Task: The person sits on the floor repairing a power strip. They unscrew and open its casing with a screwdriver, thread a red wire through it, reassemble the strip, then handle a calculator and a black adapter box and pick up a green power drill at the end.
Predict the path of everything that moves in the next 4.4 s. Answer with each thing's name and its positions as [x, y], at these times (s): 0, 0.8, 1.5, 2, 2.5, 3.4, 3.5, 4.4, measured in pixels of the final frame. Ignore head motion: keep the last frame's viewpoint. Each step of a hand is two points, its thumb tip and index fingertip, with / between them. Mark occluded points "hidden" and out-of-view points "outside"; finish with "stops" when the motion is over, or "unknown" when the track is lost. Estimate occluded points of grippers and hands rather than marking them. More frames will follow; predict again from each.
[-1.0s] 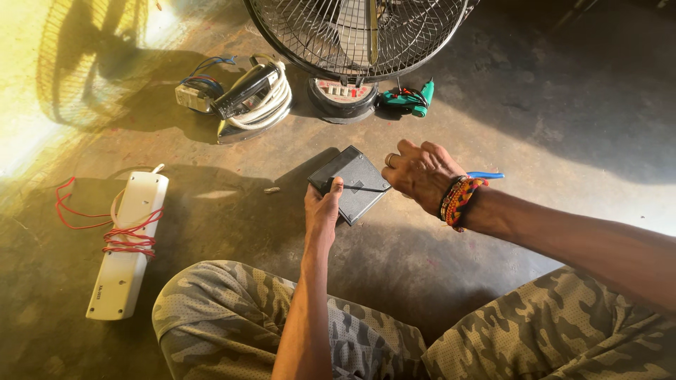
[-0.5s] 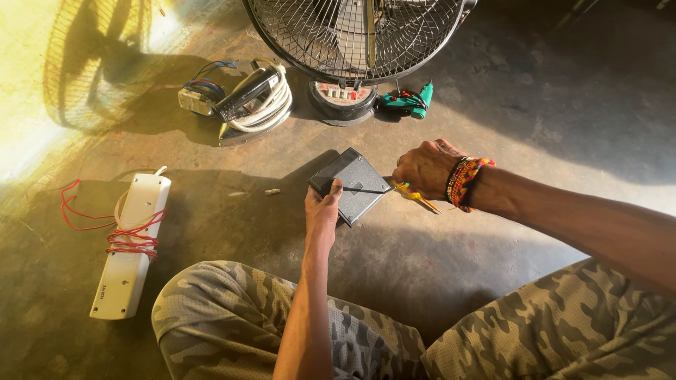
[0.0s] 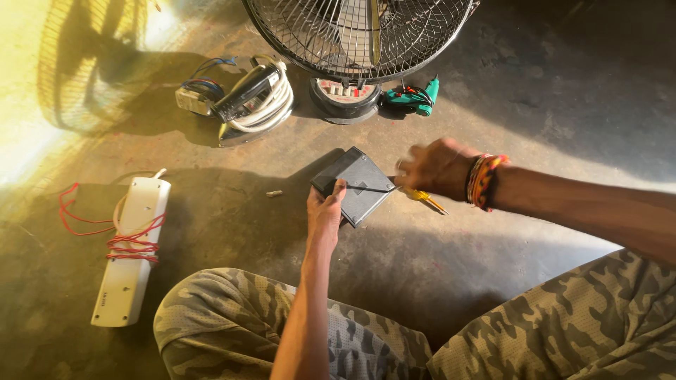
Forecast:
black calculator: [354, 186] [358, 185] [297, 144] [246, 177] [238, 183] stops
green glue gun with black cord: [414, 99] [414, 99] [414, 99] [414, 99] [414, 99] [414, 99] [414, 99] [421, 142]
green-handled screwdriver: hidden [430, 222] [427, 227] [390, 211] [376, 205] [408, 224] [408, 223] [400, 221]
left hand: [343, 179]/[337, 177] [344, 187]/[337, 181] [294, 162]/[284, 166] [256, 201]/[264, 186] [303, 181]/[299, 157] [341, 188]/[323, 176] [363, 166]/[349, 156] [412, 168]/[412, 132]
right hand: [423, 176]/[412, 174] [429, 238]/[430, 217] [427, 240]/[428, 220] [390, 231]/[389, 204] [371, 248]/[360, 193] [406, 250]/[397, 208] [404, 251]/[395, 204] [399, 254]/[391, 212]

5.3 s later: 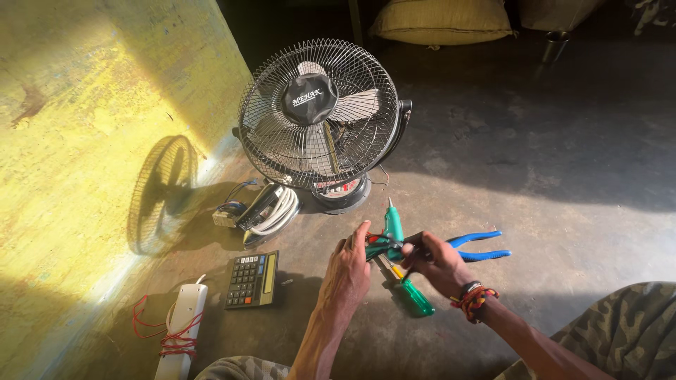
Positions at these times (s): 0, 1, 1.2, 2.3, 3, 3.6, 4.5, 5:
green glue gun with black cord: [389, 237] [366, 212] [378, 222] [414, 222] [394, 207] [396, 203] [401, 214] [405, 221]
left hand: [369, 262]/[365, 219] [354, 238]/[358, 230] [355, 240]/[358, 235] [396, 245]/[398, 230] [380, 230]/[377, 219] [385, 230]/[383, 217] [376, 222]/[374, 212] [354, 216]/[351, 211]
right hand: [405, 252]/[408, 251] [419, 265]/[426, 279] [442, 200]/[435, 210] [469, 183]/[468, 194] [415, 220]/[417, 220] [397, 234]/[403, 216] [422, 220]/[419, 206] [426, 218]/[424, 221]

